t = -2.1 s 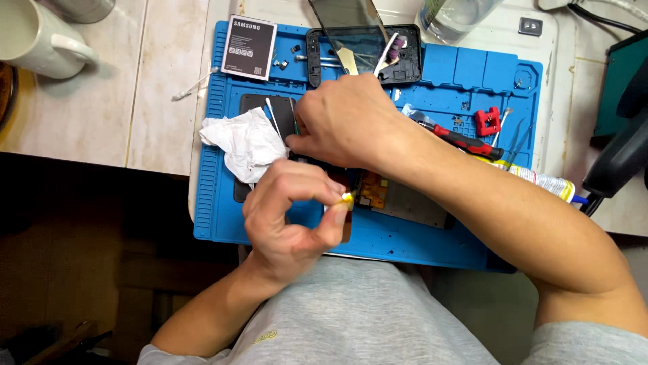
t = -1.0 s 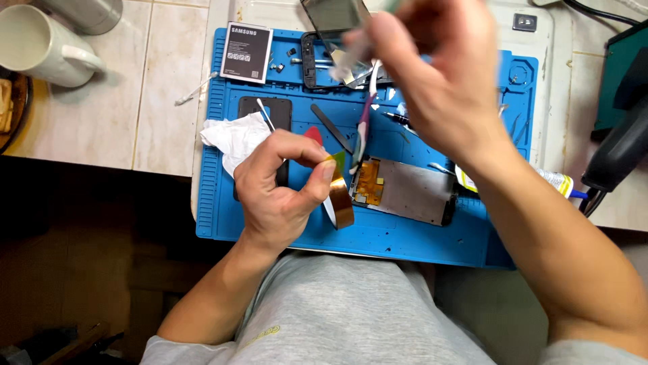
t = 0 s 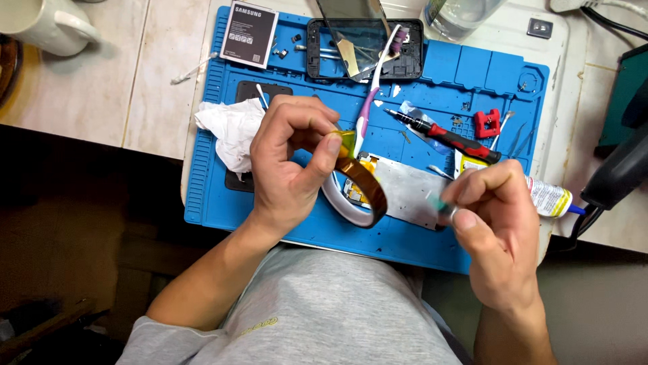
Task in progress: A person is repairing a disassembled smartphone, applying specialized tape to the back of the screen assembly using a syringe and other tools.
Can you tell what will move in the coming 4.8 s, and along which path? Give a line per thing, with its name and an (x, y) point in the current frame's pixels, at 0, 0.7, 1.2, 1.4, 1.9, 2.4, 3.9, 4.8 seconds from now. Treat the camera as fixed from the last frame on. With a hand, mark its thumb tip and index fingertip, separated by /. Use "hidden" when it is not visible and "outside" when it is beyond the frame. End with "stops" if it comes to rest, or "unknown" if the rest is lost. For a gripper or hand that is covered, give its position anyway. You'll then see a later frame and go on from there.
roll of amber Kapton tape: (356, 193) (350, 267) (359, 256) (366, 246) (357, 245) (357, 247) (359, 251) (361, 251)
syringe with green needle hub: (448, 211) (470, 229) (546, 273) (543, 284) (462, 298) (449, 292) (437, 284) (439, 287)
left hand: (334, 135)/(330, 131) (353, 199)/(349, 198) (373, 191)/(370, 190) (377, 191)/(375, 188) (370, 183)/(369, 182) (375, 180)/(373, 182) (382, 190)/(377, 190) (381, 188)/(378, 189)
right hand: (461, 214)/(470, 202) (472, 235)/(482, 219) (541, 287)/(535, 265) (538, 298)/(537, 268) (440, 313)/(444, 280) (424, 294)/(436, 269) (413, 291)/(416, 263) (415, 294)/(419, 267)

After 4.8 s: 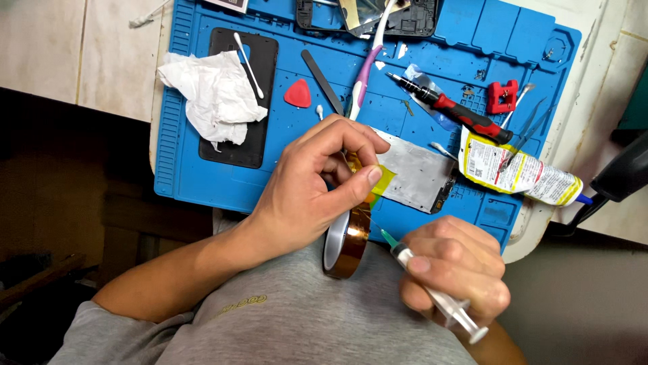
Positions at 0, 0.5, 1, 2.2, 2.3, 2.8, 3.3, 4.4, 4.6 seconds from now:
syringe with green needle hub: (432, 286) (431, 289) (436, 297) (439, 301) (436, 298) (422, 314) (421, 308) (410, 296) (423, 314)
right hand: (404, 292)/(411, 261) (405, 295)/(413, 264) (410, 302)/(420, 271) (415, 309)/(425, 275) (412, 304)/(423, 273) (394, 319)/(414, 287) (397, 318)/(423, 291) (386, 310)/(406, 279) (396, 324)/(420, 292)

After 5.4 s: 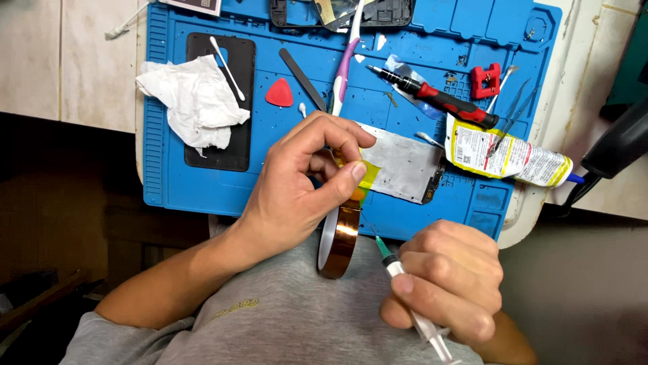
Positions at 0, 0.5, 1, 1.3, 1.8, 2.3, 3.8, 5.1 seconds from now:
right hand: (391, 319)/(415, 283) (381, 306)/(396, 274) (391, 316)/(413, 283) (378, 301)/(396, 269) (386, 304)/(402, 271) (396, 313)/(417, 280) (398, 314)/(417, 280) (390, 308)/(406, 275)

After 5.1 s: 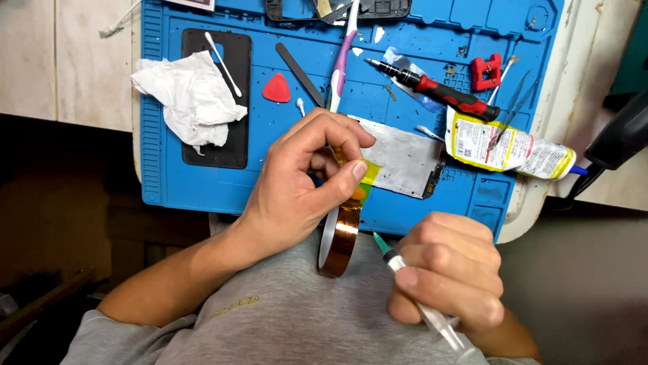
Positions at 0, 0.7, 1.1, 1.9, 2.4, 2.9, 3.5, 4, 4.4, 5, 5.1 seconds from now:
syringe with green needle hub: (418, 293) (410, 283) (413, 286) (402, 279) (403, 279) (419, 292) (419, 288) (417, 288) (410, 279) (449, 295) (481, 271)
right hand: (391, 304)/(407, 270) (386, 299)/(397, 267) (389, 298)/(403, 268) (377, 296)/(390, 263) (381, 297)/(388, 262) (395, 305)/(412, 274) (395, 290)/(416, 271) (395, 303)/(409, 268) (392, 296)/(401, 263) (427, 301)/(448, 277) (479, 302)/(493, 270)

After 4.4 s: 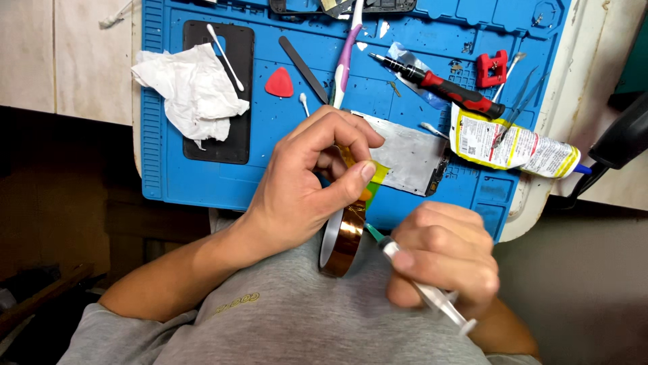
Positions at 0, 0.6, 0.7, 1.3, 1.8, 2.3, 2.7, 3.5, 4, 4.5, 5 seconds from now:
roll of amber Kapton tape: (342, 239) (344, 242) (339, 244) (323, 250) (307, 260) (322, 259) (322, 253) (287, 170) (283, 133) (278, 96) (274, 61)
syringe with green needle hub: (417, 277) (456, 292) (489, 267) (424, 132) (428, 96) (404, 101) stops
small yellow tape strip: hidden hidden hidden hidden hidden (357, 189) (365, 173) (401, 143) (395, 146) (407, 146) (381, 148)
left hand: (369, 165)/(363, 166) (365, 164)/(361, 167) (362, 163)/(354, 163) (345, 170)/(340, 168) (335, 173)/(330, 174) (350, 175)/(346, 173) (350, 193)/(339, 159) (330, 198)/(321, 131) (276, 67)/(364, 63) (305, 124)/(357, 58) (363, 160)/(349, 145)
right hand: (398, 294)/(407, 261) (434, 299)/(455, 276) (488, 301)/(502, 268) (397, 161)/(424, 110) (390, 127)/(416, 86) (362, 179)/(374, 170) (383, 168)/(389, 169) (415, 135)/(423, 141) (412, 137)/(418, 141) (433, 141)/(433, 138) (410, 159)/(404, 149)

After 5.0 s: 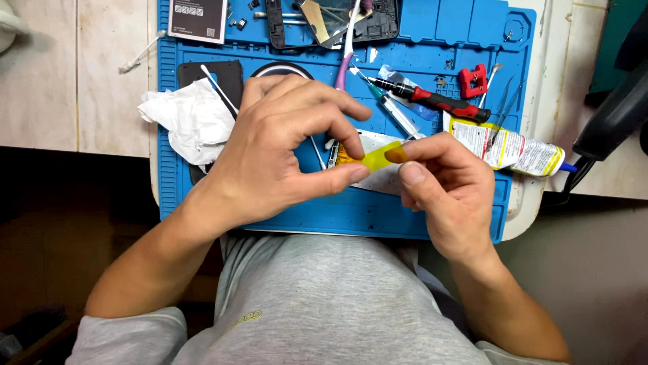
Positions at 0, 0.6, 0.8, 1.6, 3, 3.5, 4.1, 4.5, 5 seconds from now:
small yellow tape strip: (382, 156) (376, 168) (367, 170) (364, 154) stops
left hand: (367, 167)/(353, 155) (362, 160)/(348, 154) (359, 165)/(345, 155) (344, 177)/(323, 164) (346, 172)/(338, 154) (351, 169)/(338, 171) (353, 170)/(338, 175) (347, 172)/(340, 172) (340, 168)/(325, 167)
right hand: (409, 164)/(402, 157) (392, 166)/(395, 150) (379, 168)/(386, 171) (379, 150)/(384, 165) (371, 151)/(384, 168) stops

